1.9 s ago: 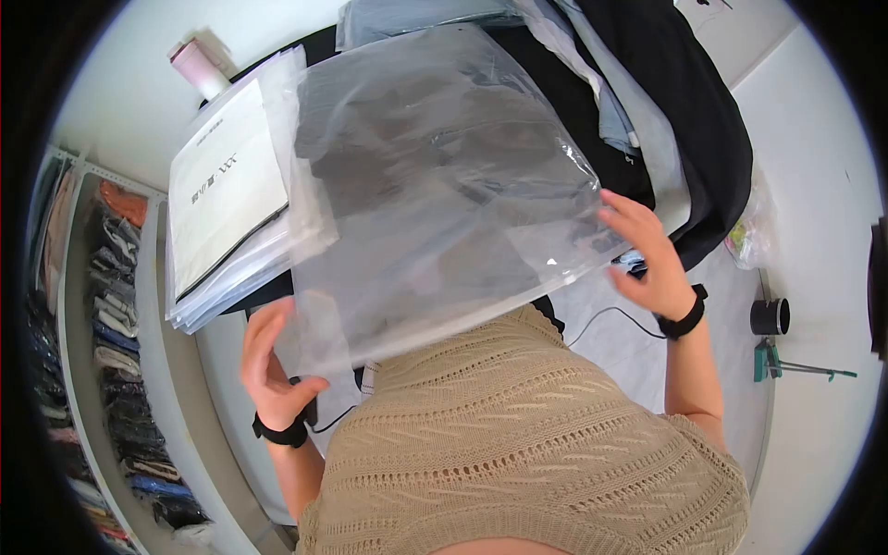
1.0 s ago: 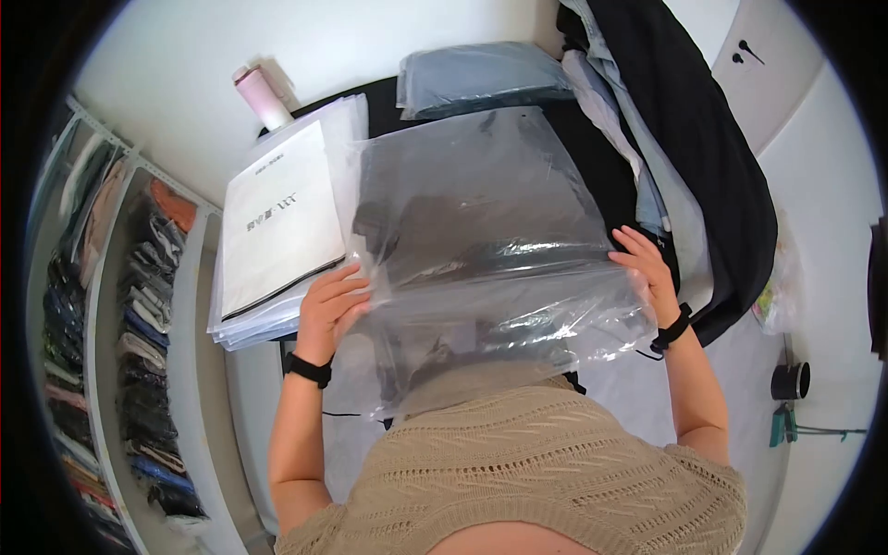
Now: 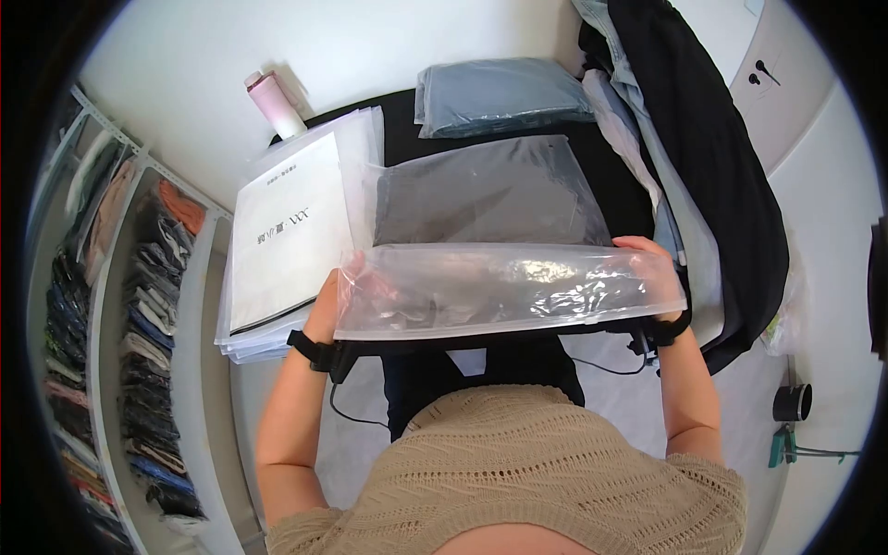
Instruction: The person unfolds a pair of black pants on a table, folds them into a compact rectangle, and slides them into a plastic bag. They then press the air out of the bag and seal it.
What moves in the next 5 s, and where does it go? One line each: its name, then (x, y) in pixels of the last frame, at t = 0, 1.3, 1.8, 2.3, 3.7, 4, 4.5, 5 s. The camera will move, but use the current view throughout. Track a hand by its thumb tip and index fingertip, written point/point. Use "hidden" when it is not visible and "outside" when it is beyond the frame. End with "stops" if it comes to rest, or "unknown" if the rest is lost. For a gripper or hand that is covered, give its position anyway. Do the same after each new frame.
clear plastic zip bag with folded black pants: (493, 233) (503, 226) (496, 219) (465, 223) (462, 215) stops
left hand: (364, 256)/(385, 285) (430, 255)/(421, 220) (423, 254)/(412, 219) (420, 257)/(403, 218) (443, 267)/(425, 203) (442, 268)/(425, 207) unknown
right hand: (628, 256)/(614, 256) (631, 257)/(623, 253) (636, 232)/(638, 221) (486, 184)/(484, 171) (493, 239)/(478, 197) (489, 247)/(483, 201) unknown

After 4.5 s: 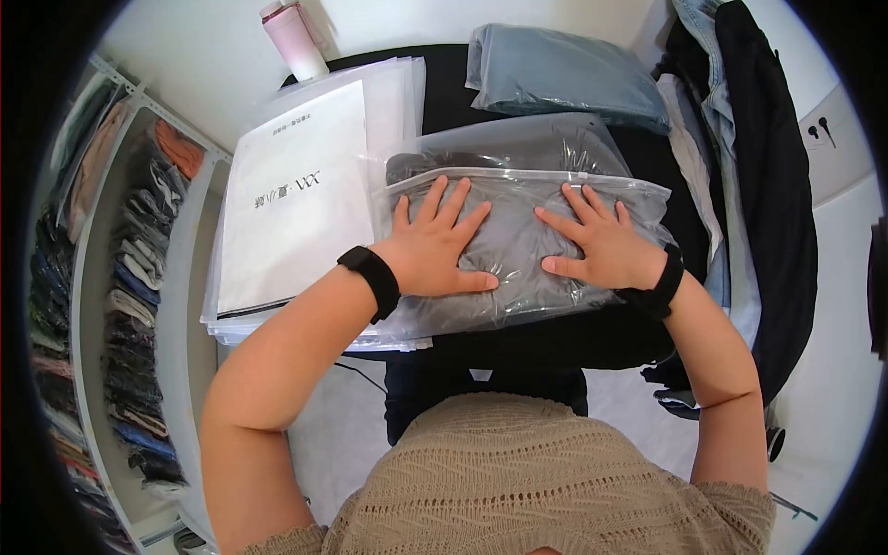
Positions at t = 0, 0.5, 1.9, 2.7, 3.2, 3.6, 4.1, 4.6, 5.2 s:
clear plastic zip bag with folded black pants: (517, 224) (517, 224) (553, 231) (530, 249) (518, 242) stops

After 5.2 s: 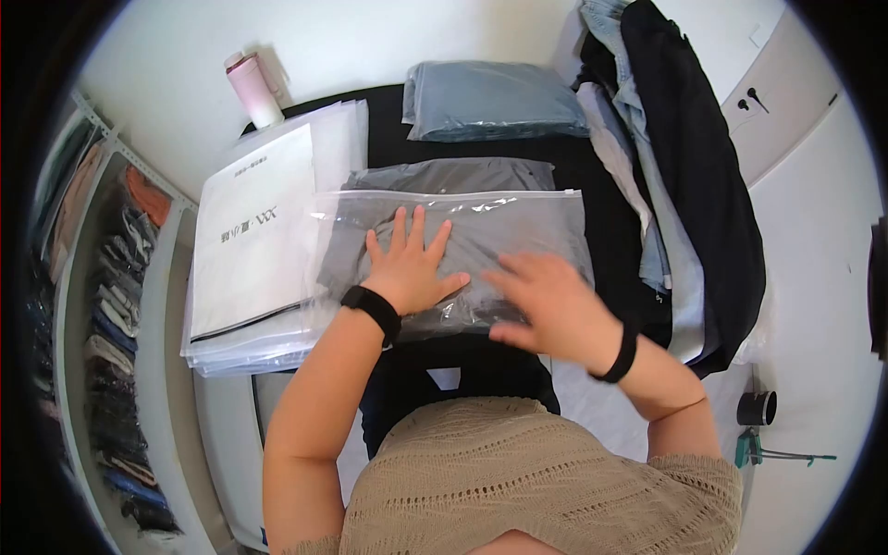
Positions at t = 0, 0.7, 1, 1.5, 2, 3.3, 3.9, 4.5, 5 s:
clear plastic zip bag with folded black pants: (455, 246) (456, 244) (453, 243) (471, 234) (541, 224) (514, 173) (503, 217) (516, 218) (515, 216)
left hand: (462, 280)/(438, 223) (338, 322)/(352, 264) (338, 307)/(355, 257) (328, 272)/(354, 246) (346, 219)/(365, 185) (409, 214)/(401, 206) (413, 243)/(413, 243) (425, 258)/(409, 243) (423, 252)/(415, 246)
right hand: (507, 317)/(496, 266) (519, 330)/(498, 282) (568, 326)/(554, 274) (587, 300)/(578, 267) (682, 294)/(668, 223) (605, 217)/(596, 218) (601, 266)/(609, 230) (604, 261)/(607, 244) (603, 266)/(612, 253)

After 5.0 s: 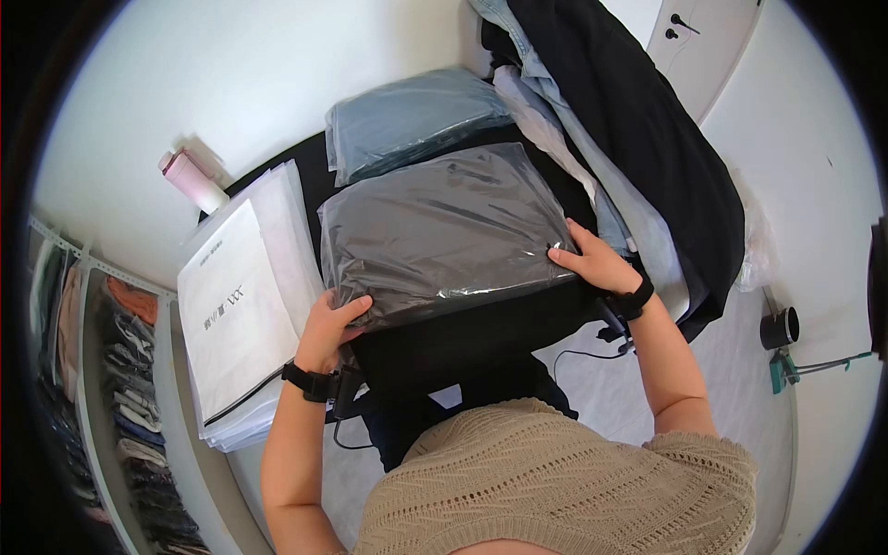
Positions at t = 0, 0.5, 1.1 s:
right hand: (551, 253)/(561, 235) (554, 237)/(570, 235) (560, 228)/(550, 221)

